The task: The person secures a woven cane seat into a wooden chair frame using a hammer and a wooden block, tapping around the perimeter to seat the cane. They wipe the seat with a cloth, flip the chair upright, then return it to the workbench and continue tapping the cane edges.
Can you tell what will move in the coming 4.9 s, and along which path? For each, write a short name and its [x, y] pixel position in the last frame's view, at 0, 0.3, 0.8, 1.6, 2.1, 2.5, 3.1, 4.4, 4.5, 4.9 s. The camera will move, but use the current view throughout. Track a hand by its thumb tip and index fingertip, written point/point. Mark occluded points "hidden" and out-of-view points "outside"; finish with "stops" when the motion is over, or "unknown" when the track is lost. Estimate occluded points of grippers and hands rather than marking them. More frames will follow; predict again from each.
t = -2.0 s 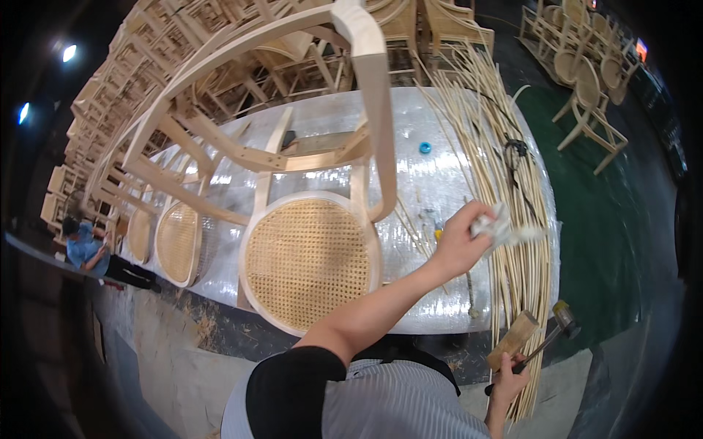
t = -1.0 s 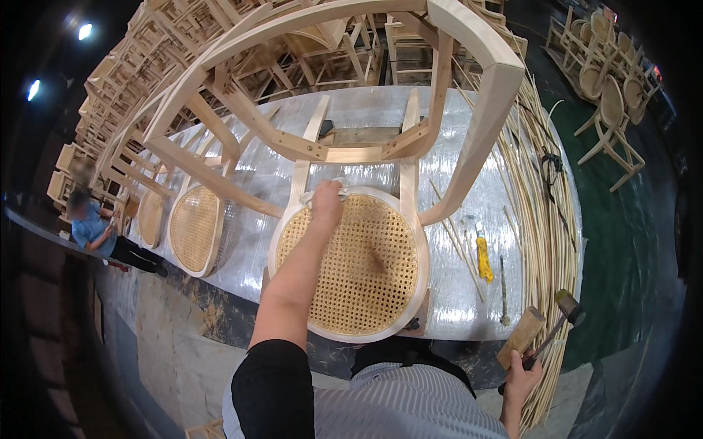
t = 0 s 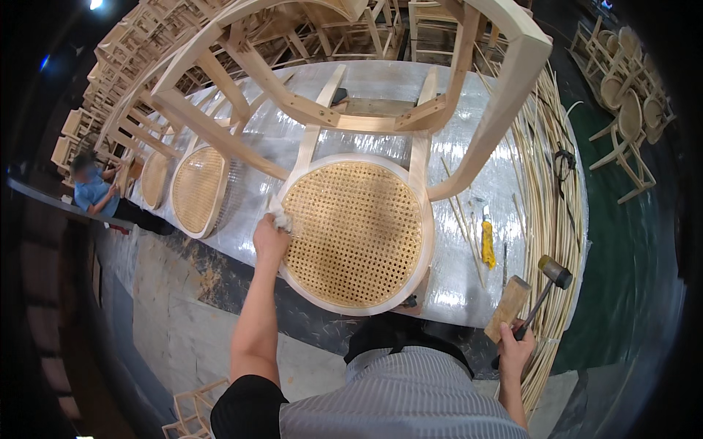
white cloth rag: [280, 219] [405, 185] [478, 242] [514, 203] stops
black and yellow mallet: [546, 291] [551, 280] [557, 294] [445, 206] [438, 187] [452, 220] [463, 237] [440, 234] [443, 231] [451, 249]
wooden block: [507, 308] [513, 298] [517, 310] [309, 286] [305, 281] [306, 284] [305, 282] [302, 281] [302, 282] [318, 289]
left hand: [279, 230]/[274, 217] [403, 196]/[399, 182] [470, 261]/[473, 240] [300, 272]/[300, 265] [295, 270]/[297, 266] [296, 272]/[298, 267] [295, 272]/[296, 265] [289, 269]/[293, 264] [290, 268]/[294, 261] [309, 276]/[311, 269]
right hand: [503, 324]/[508, 322] [509, 315]/[514, 312] [513, 328]/[518, 325] [460, 247]/[462, 233] [450, 229]/[452, 210] [470, 261]/[471, 241] [471, 286]/[479, 270] [460, 270]/[459, 247] [464, 270]/[463, 247] [466, 287]/[463, 264]

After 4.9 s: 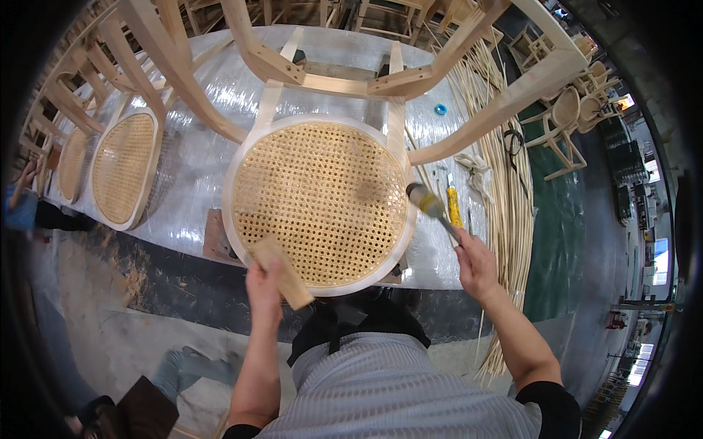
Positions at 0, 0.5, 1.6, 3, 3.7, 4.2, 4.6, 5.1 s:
white cloth rag: [475, 171] [475, 171] [378, 175] [348, 151] [481, 192] [467, 177] stops
black and yellow mallet: [438, 214] [512, 229] [501, 250] [477, 231] [516, 238] [487, 232] [506, 244] [472, 293]
wooden block: [281, 273] [435, 219] [423, 236] [423, 236] [423, 236] [435, 228] [395, 211] [397, 166]
left hand: [276, 258]/[274, 249] [448, 225]/[436, 203] [394, 199]/[393, 186] [386, 155]/[380, 141] [478, 201]/[465, 176] [436, 244]/[425, 226] [411, 224]/[395, 197] [413, 193]/[406, 157]
right hand: [455, 250]/[453, 227] [524, 265]/[524, 248] [509, 282]/[507, 271] [485, 270]/[484, 257] [519, 276]/[518, 261] [498, 270]/[491, 254] [503, 285]/[502, 269] [453, 332]/[458, 314]

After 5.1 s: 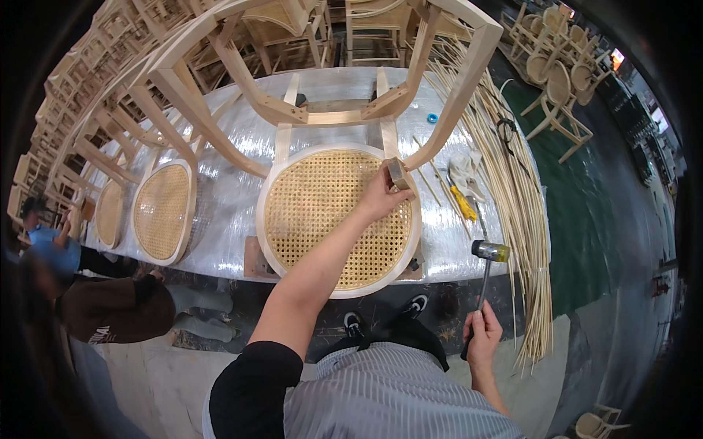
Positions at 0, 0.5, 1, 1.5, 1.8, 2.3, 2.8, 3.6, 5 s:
black and yellow mallet: [487, 272] [433, 186] [419, 200] [413, 214] [409, 222] [410, 225] [419, 249] [391, 257] [379, 280]
wooden block: [395, 173] [398, 176] [403, 191] [396, 204] [395, 211] [400, 220] [400, 233] [388, 247] [390, 254]
left hand: [414, 193]/[402, 164] [415, 194]/[406, 167] [420, 204]/[413, 176] [411, 212]/[406, 187] [407, 221]/[403, 196] [408, 233]/[408, 205] [409, 248]/[413, 219] [397, 257]/[402, 240] [394, 265]/[399, 248]
right hand: [476, 312]/[478, 295] [454, 247]/[455, 214] [453, 242]/[444, 213] [440, 261]/[436, 230] [437, 269]/[434, 241] [450, 272]/[443, 243] [448, 290]/[446, 261] [435, 309]/[427, 278] [412, 323]/[402, 295]

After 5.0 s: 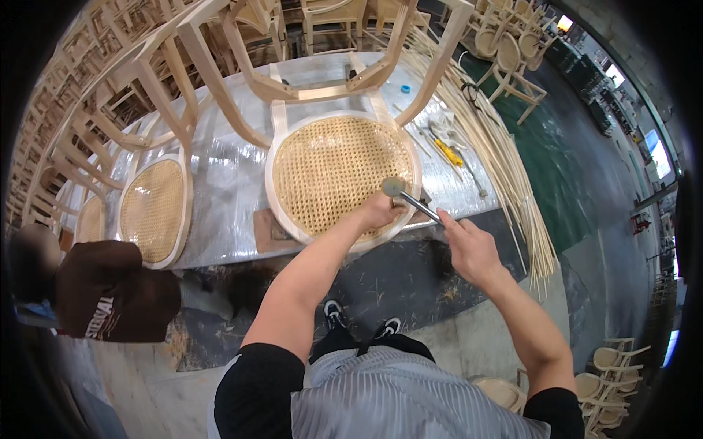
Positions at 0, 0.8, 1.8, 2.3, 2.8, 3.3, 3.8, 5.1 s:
black and yellow mallet: [411, 200] [410, 204] [410, 238] [402, 235] [426, 256] [424, 209] [398, 197] [305, 148]
wooden block: [397, 202] [395, 208] [382, 220] [378, 224] [369, 255] [243, 247] [246, 201] [273, 161]
left hand: [402, 211]/[403, 194] [401, 224]/[406, 201] [390, 233]/[400, 215] [385, 236]/[394, 214] [375, 265]/[369, 240] [244, 245]/[224, 247] [263, 201]/[232, 183] [281, 173]/[277, 148]
right hand: [447, 234]/[437, 204] [434, 254]/[430, 221] [427, 271]/[424, 240] [426, 284]/[423, 255] [440, 287]/[438, 265] [453, 227]/[444, 216] [426, 220]/[418, 209] [345, 159]/[332, 141]

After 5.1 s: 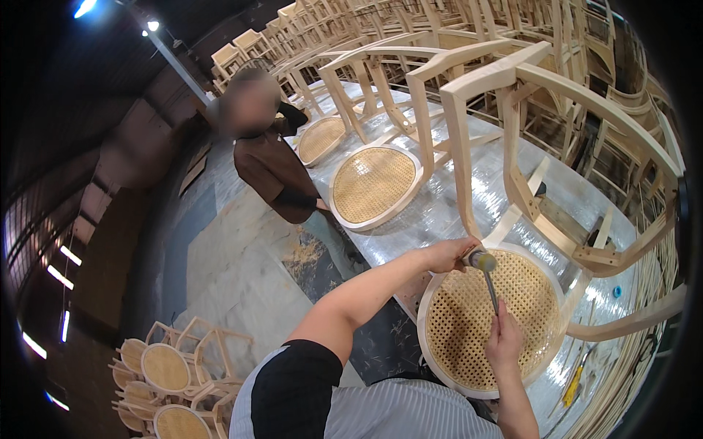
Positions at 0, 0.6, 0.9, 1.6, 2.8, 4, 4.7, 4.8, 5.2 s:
black and yellow mallet: [488, 280] [513, 308] [517, 323] [490, 319] [470, 280] [469, 298] [446, 316] [457, 328] [449, 324]
wooden block: [469, 257] [468, 253] [466, 249] [475, 248] [454, 267] [445, 286] [417, 302] [418, 304] [423, 312]
left hand: [465, 272]/[482, 250] [459, 270]/[472, 241] [458, 270]/[470, 241] [460, 267]/[475, 244] [445, 283]/[461, 261] [440, 299]/[453, 280] [431, 310]/[440, 289] [431, 311]/[440, 291] [435, 318]/[442, 297]
right hand: [501, 319]/[507, 298] [508, 349]/[513, 332] [508, 364]/[515, 347] [472, 361]/[485, 345] [464, 331]/[477, 311] [465, 348]/[477, 326] [469, 352]/[471, 329] [471, 352]/[472, 330] [473, 356]/[474, 335]

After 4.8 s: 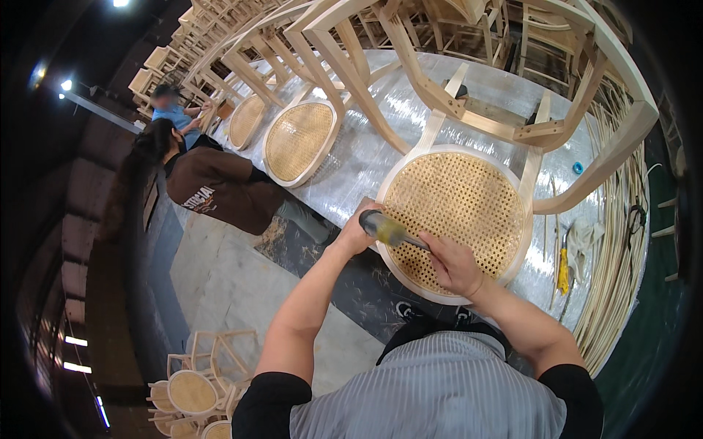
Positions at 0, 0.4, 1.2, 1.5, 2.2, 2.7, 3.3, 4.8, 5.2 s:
black and yellow mallet: [400, 235] [393, 235] [613, 237] [627, 206] [621, 225] [617, 224] [519, 310] [386, 246] [401, 234]
wooden block: [366, 230] [373, 236] [341, 242] [343, 161] [361, 97] [357, 146] [365, 220] [376, 228] [376, 234]
wooden armchair frame with round cane panel: [453, 223] [453, 223] [453, 223] [445, 224] [443, 209] [445, 214] [447, 230] stops
left hand: [381, 233]/[382, 210] [387, 238]/[386, 215] [353, 242]/[344, 229] [357, 168]/[332, 138] [379, 106]/[366, 81] [375, 153]/[358, 131] [376, 231]/[370, 206] [381, 234]/[380, 214] [381, 244]/[381, 223]
right hand: [426, 256]/[415, 231] [432, 260]/[422, 238] [579, 232]/[565, 244] [615, 193]/[608, 179] [619, 213]/[609, 192] [617, 209]/[610, 191] [505, 318]/[503, 314] [405, 267]/[402, 252] [412, 274]/[412, 256]

